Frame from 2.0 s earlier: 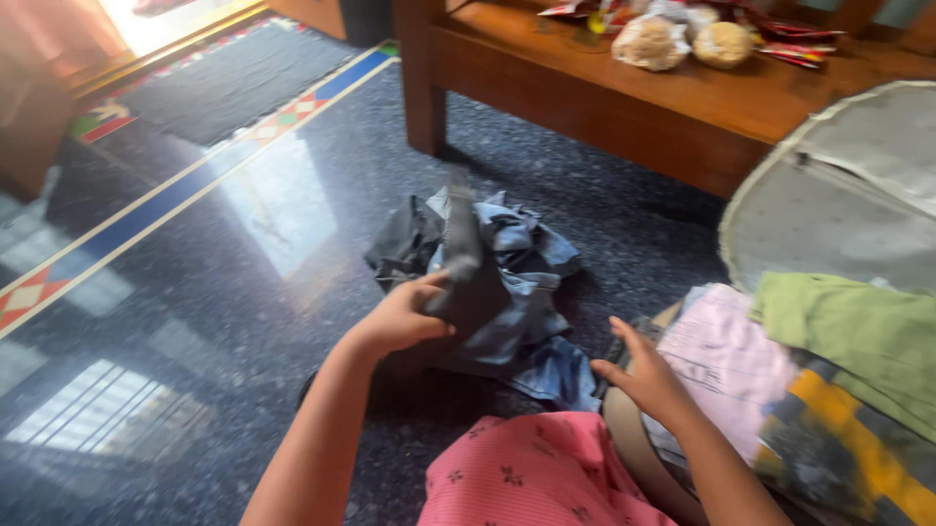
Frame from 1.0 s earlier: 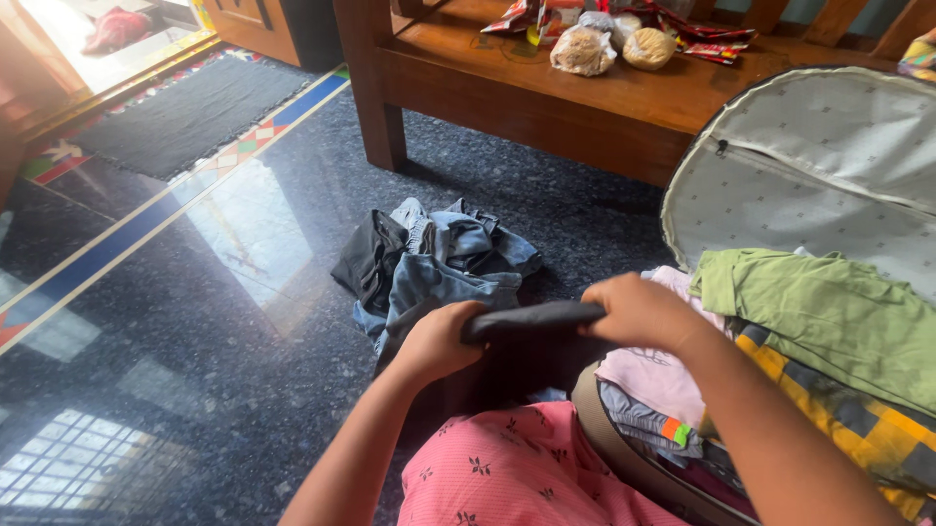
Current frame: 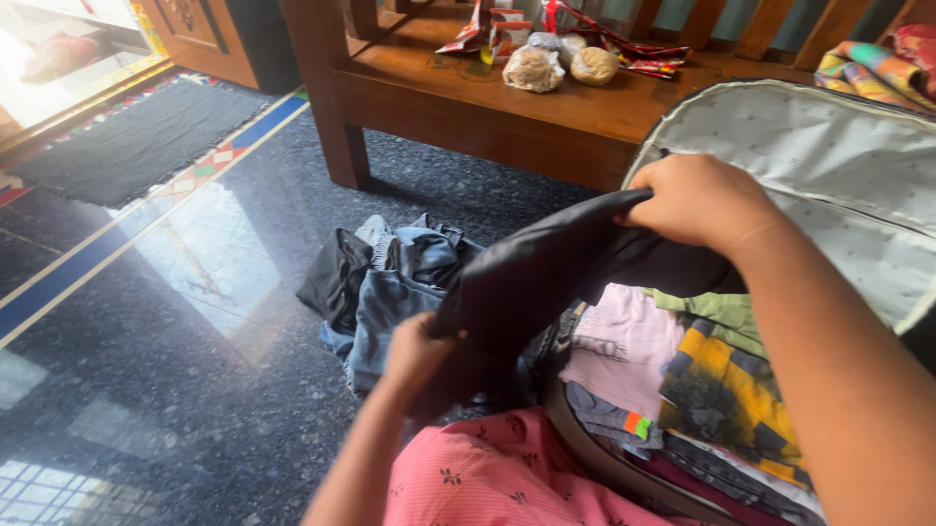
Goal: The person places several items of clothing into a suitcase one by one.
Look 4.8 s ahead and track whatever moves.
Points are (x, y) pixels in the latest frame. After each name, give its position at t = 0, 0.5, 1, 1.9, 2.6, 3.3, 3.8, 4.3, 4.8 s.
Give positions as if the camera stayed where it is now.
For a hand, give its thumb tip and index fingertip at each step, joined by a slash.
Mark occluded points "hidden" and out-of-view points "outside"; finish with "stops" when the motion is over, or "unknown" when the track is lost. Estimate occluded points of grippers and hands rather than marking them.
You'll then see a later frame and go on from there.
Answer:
dark gray trousers: (534, 285) (690, 330) (750, 352) (723, 347) (768, 350) (747, 324) (774, 329) (754, 348) (761, 324)
left hand: (462, 337)/(456, 328) (536, 313)/(527, 275) (663, 309)/(668, 275) (510, 356)/(509, 354) (559, 314)/(591, 316) (618, 218)/(629, 210) (621, 226)/(623, 206) (572, 276)/(573, 281) (598, 191)/(601, 190)
right hand: (624, 219)/(631, 207) (890, 314)/(892, 286) (911, 371)/(922, 336) (610, 379)/(611, 324) (652, 366)/(638, 311) (837, 389)/(861, 334) (758, 358)/(777, 346) (668, 342)/(659, 331) (894, 278)/outside

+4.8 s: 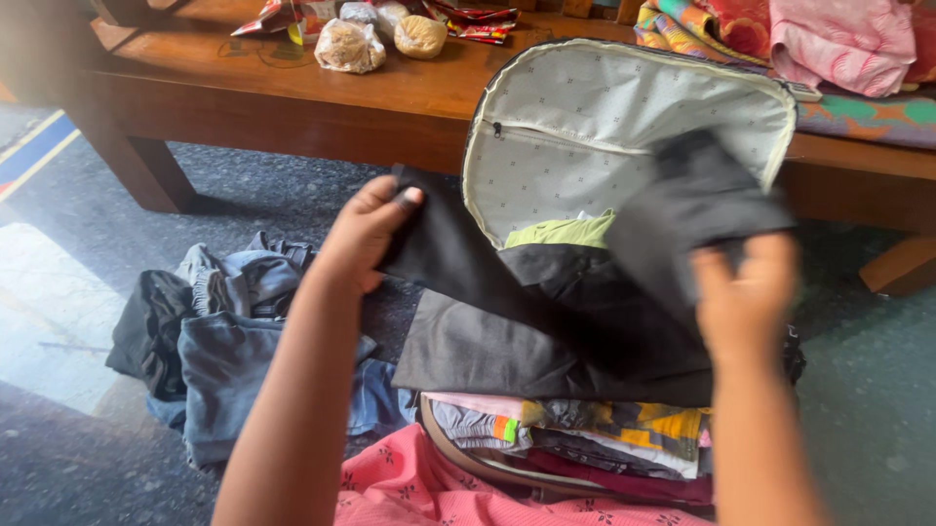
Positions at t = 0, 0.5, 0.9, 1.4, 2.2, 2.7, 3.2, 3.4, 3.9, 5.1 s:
dark gray trousers: (592, 314) (603, 316) (601, 313) (602, 308) (580, 321) (582, 320) (592, 318) (586, 317) (603, 319) (607, 329)
left hand: (414, 198)/(420, 196) (370, 343)/(364, 333) (499, 298)/(499, 284) (504, 264)/(512, 252) (409, 333)/(419, 330) (431, 349)/(420, 336) (572, 329)/(535, 285) (640, 326)/(602, 275) (637, 336)/(606, 280) (634, 338)/(602, 285)
right hand: (697, 247)/(731, 228) (750, 277)/(803, 255) (740, 288)/(801, 264) (736, 292)/(787, 267) (498, 375)/(467, 355) (598, 320)/(640, 290) (675, 347)/(713, 325) (677, 358)/(713, 332) (786, 381)/(824, 369) (758, 362)/(743, 346)

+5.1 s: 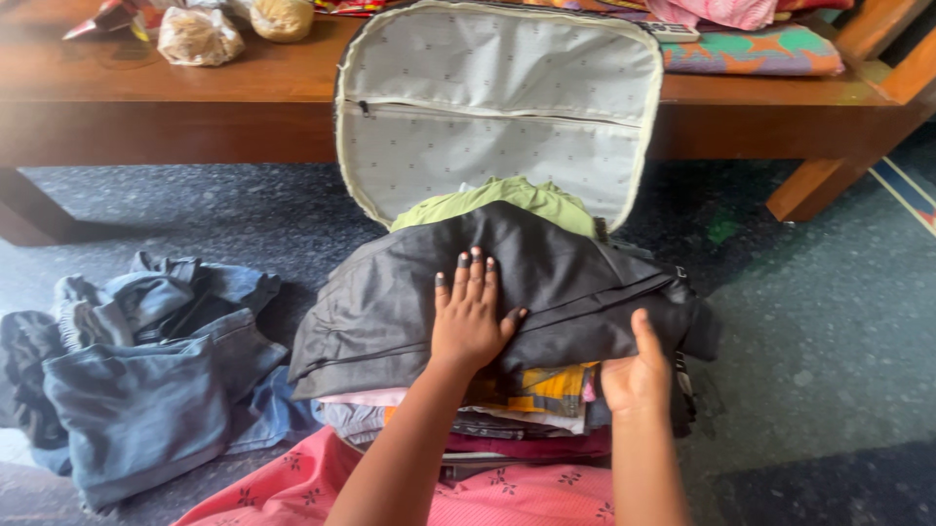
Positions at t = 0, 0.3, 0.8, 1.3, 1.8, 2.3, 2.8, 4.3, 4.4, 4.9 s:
dark gray trousers: (497, 304) (514, 293) (540, 300) (414, 316) (418, 315) (413, 314) (413, 306) (422, 306) (414, 306) (474, 189)
left hand: (522, 310)/(486, 259) (534, 298)/(488, 248) (554, 341)/(525, 292) (285, 333)/(356, 303) (317, 394)/(320, 350) (304, 346)/(311, 329) (389, 325)/(366, 284) (415, 338)/(384, 295) (404, 336)/(377, 295) (405, 346)/(372, 296)
right hand: (642, 313)/(632, 299) (701, 281)/(668, 258) (755, 290)/(723, 260) (479, 305)/(477, 264) (456, 345)/(464, 296) (438, 326)/(450, 273) (406, 322)/(417, 272) (482, 329)/(487, 302) (468, 322)/(473, 293) (521, 200)/(534, 150)

